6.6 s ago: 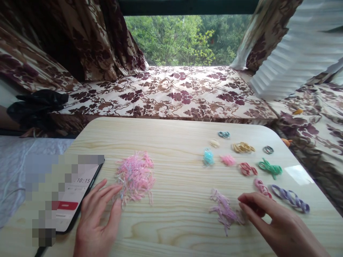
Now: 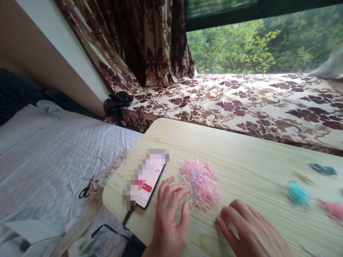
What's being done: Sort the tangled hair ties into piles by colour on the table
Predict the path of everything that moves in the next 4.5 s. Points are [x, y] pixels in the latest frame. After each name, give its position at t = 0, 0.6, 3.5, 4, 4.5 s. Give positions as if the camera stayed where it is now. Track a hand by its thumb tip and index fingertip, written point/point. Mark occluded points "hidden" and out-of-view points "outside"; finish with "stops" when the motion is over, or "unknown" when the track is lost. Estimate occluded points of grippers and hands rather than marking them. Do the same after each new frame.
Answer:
right hand: [220, 216]/[225, 224] [225, 201]/[224, 203] unknown

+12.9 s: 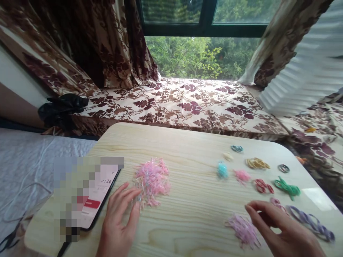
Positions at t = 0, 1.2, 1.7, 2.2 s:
left hand: [135, 203]/[140, 193] [134, 200]/[140, 189] [142, 195]/[141, 185] [137, 200]/[141, 186]

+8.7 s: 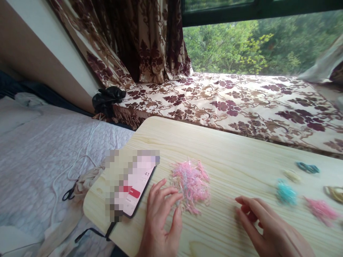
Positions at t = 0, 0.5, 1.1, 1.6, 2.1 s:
small pink hair tie: [236, 208] [231, 205] [229, 205] [243, 214] [342, 231]
right hand: [236, 208]/[234, 202] [239, 211]/[244, 217] [237, 203]/[236, 208] [244, 215]/[242, 224] [340, 236]/[338, 239]

